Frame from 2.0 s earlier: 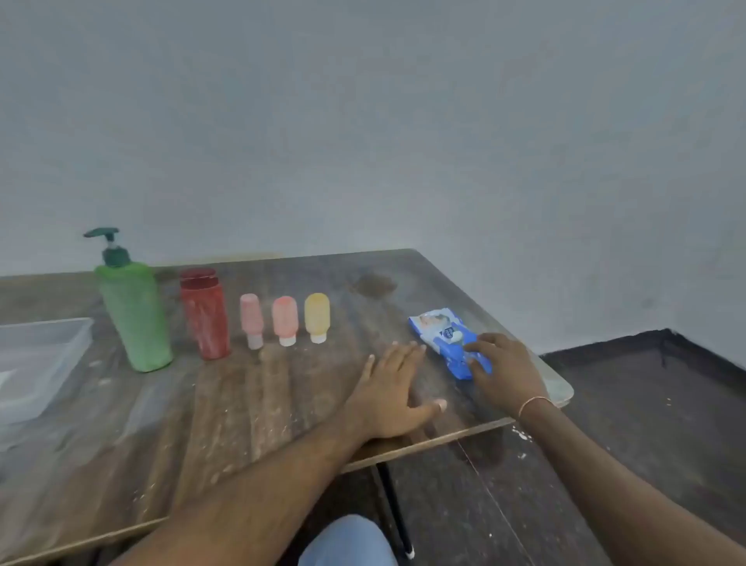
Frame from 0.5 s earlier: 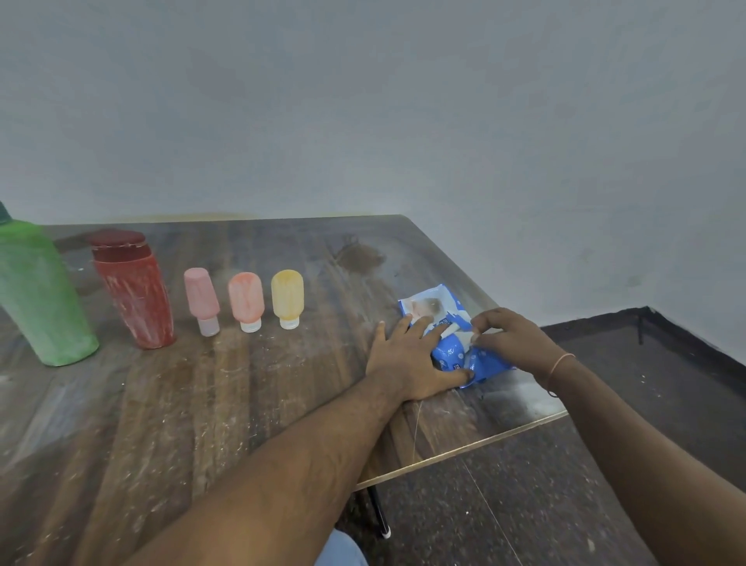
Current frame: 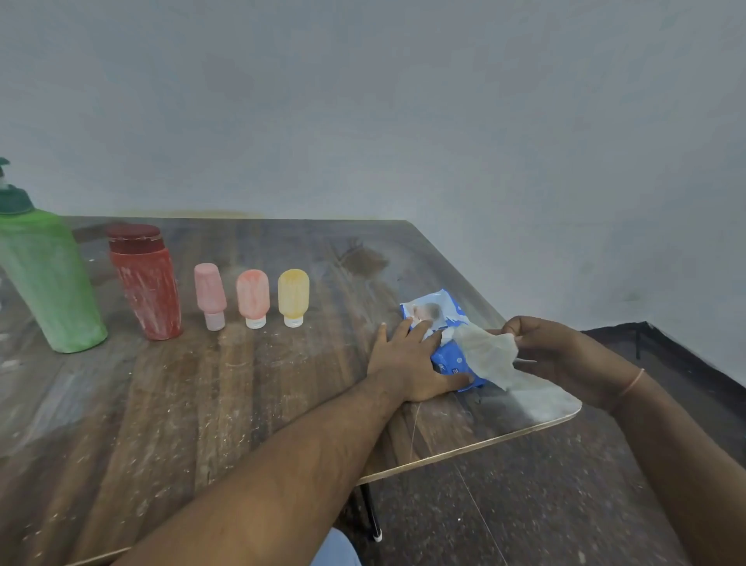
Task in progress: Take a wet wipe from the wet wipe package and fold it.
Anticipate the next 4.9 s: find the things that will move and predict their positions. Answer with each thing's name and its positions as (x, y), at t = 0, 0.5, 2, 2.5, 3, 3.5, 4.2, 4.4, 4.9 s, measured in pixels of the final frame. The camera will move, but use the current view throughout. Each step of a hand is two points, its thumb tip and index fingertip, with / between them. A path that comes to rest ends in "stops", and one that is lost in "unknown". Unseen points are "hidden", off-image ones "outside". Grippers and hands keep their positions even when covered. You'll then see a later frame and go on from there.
white wet wipe: (487, 352) (464, 359) (147, 395) (149, 408) (177, 393) (165, 393) (183, 394) (187, 422) (176, 398)
left hand: (472, 374)/(446, 324) (414, 345)/(424, 320) (123, 412)/(136, 377) (140, 411)/(133, 357) (150, 426)/(148, 370) (126, 410)/(124, 409) (103, 380)/(117, 375) (144, 384)/(167, 373) (154, 392)/(172, 376)
right hand: (511, 343)/(510, 348) (510, 341)/(505, 342) (182, 395)/(195, 370) (174, 401)/(187, 383) (212, 380)/(198, 372) (226, 382)/(194, 386) (216, 373)/(235, 345) (203, 382)/(210, 367) (166, 409)/(189, 367)

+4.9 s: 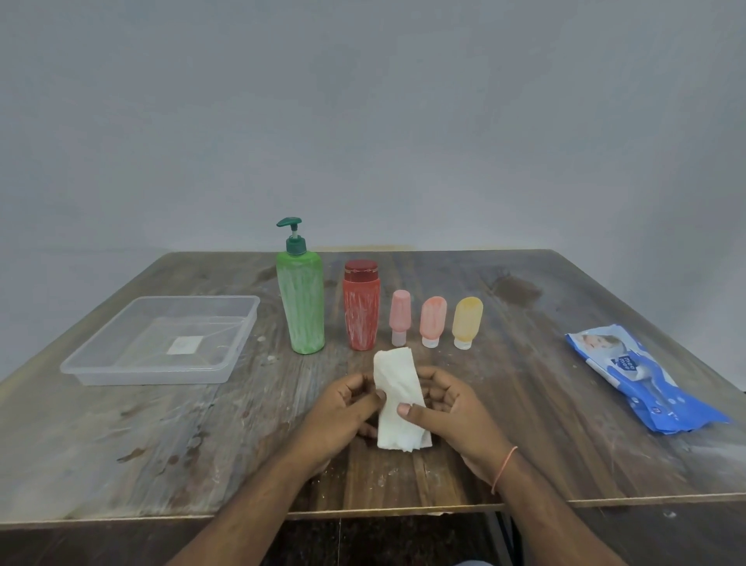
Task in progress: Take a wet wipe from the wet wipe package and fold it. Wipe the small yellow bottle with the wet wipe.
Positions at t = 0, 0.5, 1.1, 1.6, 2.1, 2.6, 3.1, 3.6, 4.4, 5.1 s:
white wet wipe: (399, 397) (398, 413) (410, 406) (476, 390) (517, 385) (519, 384) (429, 410) (382, 410) (389, 411) (373, 419)
small yellow bottle: (467, 321) (467, 321) (467, 321) (467, 321) (477, 314) (480, 333) (360, 388) (358, 388) (361, 389) (365, 389)
left hand: (382, 390)/(392, 379) (374, 396)/(394, 381) (404, 409)/(403, 394) (421, 394)/(419, 372) (472, 315)/(477, 285) (476, 326)/(473, 309) (367, 356)/(376, 343) (348, 346)/(382, 351) (350, 349)/(384, 354) (351, 352)/(386, 357)
right hand: (400, 404)/(404, 373) (416, 405)/(405, 407) (427, 386)/(418, 366) (479, 385)/(479, 374) (520, 381)/(519, 370) (521, 379)/(522, 367) (432, 412)/(433, 413) (384, 417)/(377, 394) (387, 410)/(376, 397) (372, 418)/(369, 408)

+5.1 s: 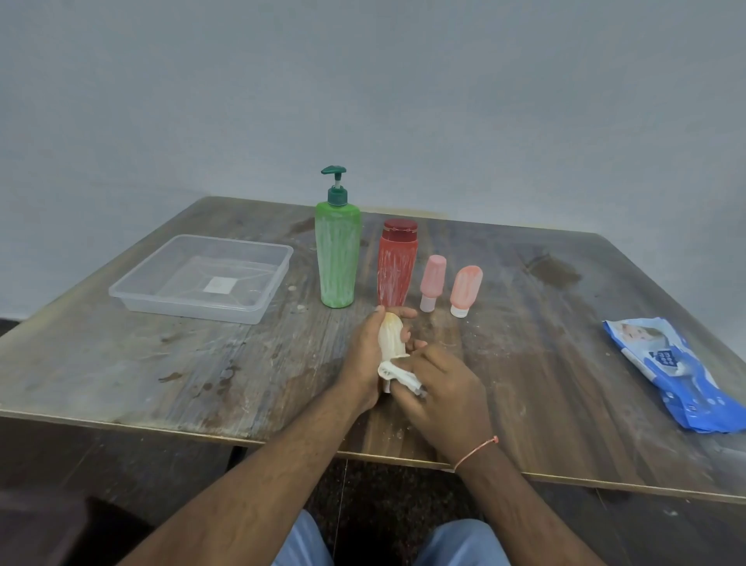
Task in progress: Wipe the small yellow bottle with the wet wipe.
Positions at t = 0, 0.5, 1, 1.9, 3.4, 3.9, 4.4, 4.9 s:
white wet wipe: (399, 376) (397, 393) (406, 379) (407, 378) (435, 348) (424, 360) (435, 352) (414, 365)
small yellow bottle: (392, 347) (393, 346) (399, 344) (398, 343) (403, 336) (401, 334) (408, 340) (410, 339)
left hand: (383, 309)/(416, 319) (388, 309)/(414, 320) (392, 316)/(420, 323) (393, 309)/(426, 316) (400, 375)/(400, 337) (402, 372)/(400, 333) (407, 377)/(407, 335) (398, 380)/(412, 338)
right hand: (398, 374)/(396, 365) (390, 382)/(396, 384) (398, 372)/(400, 368) (401, 373)/(400, 373) (425, 345)/(431, 354) (411, 361)/(418, 366) (423, 350)/(439, 370) (404, 363)/(412, 365)

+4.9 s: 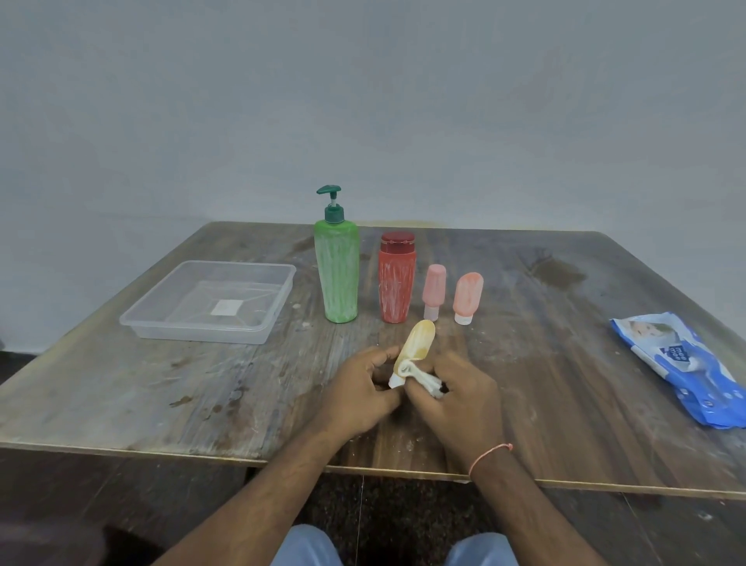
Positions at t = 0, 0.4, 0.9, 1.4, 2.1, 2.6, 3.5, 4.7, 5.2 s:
white wet wipe: (420, 376) (417, 369) (428, 358) (425, 362) (448, 352) (447, 351) (457, 352) (420, 371) (414, 373)
left hand: (405, 392)/(416, 349) (404, 388)/(413, 343) (409, 388)/(415, 344) (407, 382)/(409, 349) (409, 381)/(410, 349) (410, 385)/(414, 357) (409, 387)/(411, 343) (405, 388)/(414, 365) (396, 377)/(407, 345)
right hand: (409, 374)/(417, 376) (410, 368)/(419, 369) (418, 357)/(429, 370) (414, 360)/(422, 376) (434, 348)/(436, 357) (433, 345)/(438, 353) (443, 343)/(446, 353) (411, 371)/(412, 368) (407, 371)/(405, 359)

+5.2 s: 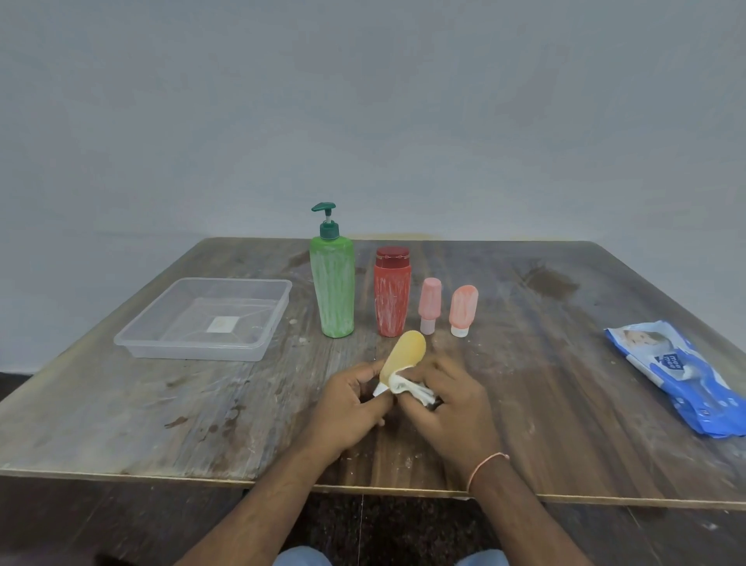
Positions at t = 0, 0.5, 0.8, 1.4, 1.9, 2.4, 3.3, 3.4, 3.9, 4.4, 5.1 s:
white wet wipe: (411, 389) (421, 379) (409, 391) (414, 382) (437, 367) (406, 387) (422, 378) (428, 378) (424, 378) (431, 376) (425, 379)
small yellow bottle: (402, 359) (406, 374) (411, 366) (404, 360) (403, 364) (395, 343) (398, 348) (401, 349) (398, 348) (407, 353) (407, 353)
left hand: (394, 392)/(403, 360) (406, 404)/(407, 392) (401, 403)/(412, 362) (396, 389)/(402, 361) (400, 391)/(398, 359) (378, 363)/(386, 349) (387, 367)/(400, 354) (393, 373)/(404, 353) (395, 378)/(407, 366) (402, 383)/(411, 367) (395, 390)/(394, 361)
right hand: (404, 386)/(403, 375) (413, 381)/(410, 367) (403, 390)/(397, 377) (409, 381)/(403, 367) (424, 362)/(428, 361) (398, 389)/(397, 375) (412, 377)/(411, 367) (415, 375)/(416, 365) (412, 377)/(414, 367) (421, 377)/(429, 376) (413, 381)/(420, 377)

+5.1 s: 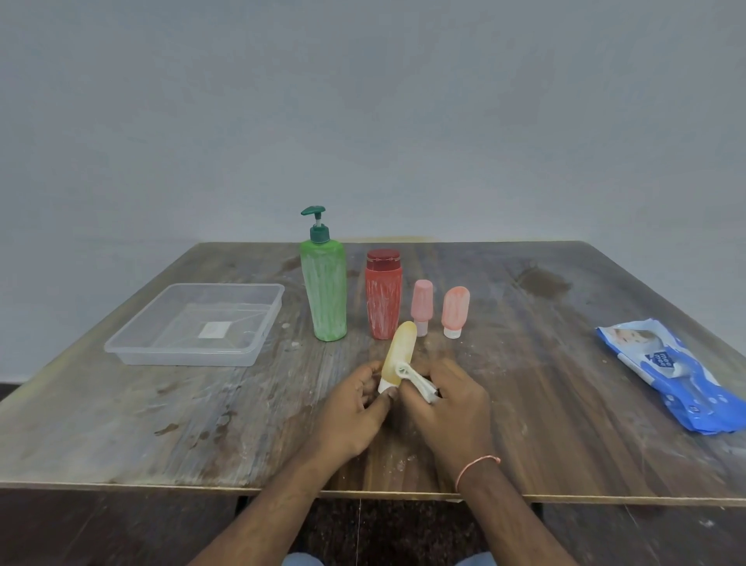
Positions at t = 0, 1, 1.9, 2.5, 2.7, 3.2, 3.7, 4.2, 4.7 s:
white wet wipe: (416, 380) (398, 397) (406, 385) (427, 372) (415, 382) (430, 372) (429, 377) (449, 363) (449, 368)
small yellow bottle: (399, 355) (403, 358) (402, 355) (392, 354) (395, 356) (403, 361) (405, 362) (404, 365) (409, 371)
left hand: (387, 393)/(386, 364) (384, 403)/(397, 363) (390, 394)/(402, 365) (380, 378)/(394, 392) (387, 378)/(397, 383) (395, 384)/(398, 396) (395, 385)/(397, 393) (393, 387)/(403, 401) (399, 393)/(400, 403)
right hand: (405, 383)/(411, 379) (393, 394)/(390, 381) (399, 385)/(401, 375) (414, 369)/(416, 363) (406, 380)/(407, 379) (418, 372)/(420, 369) (416, 377)/(426, 384) (438, 357)/(438, 350) (435, 365)/(436, 366)

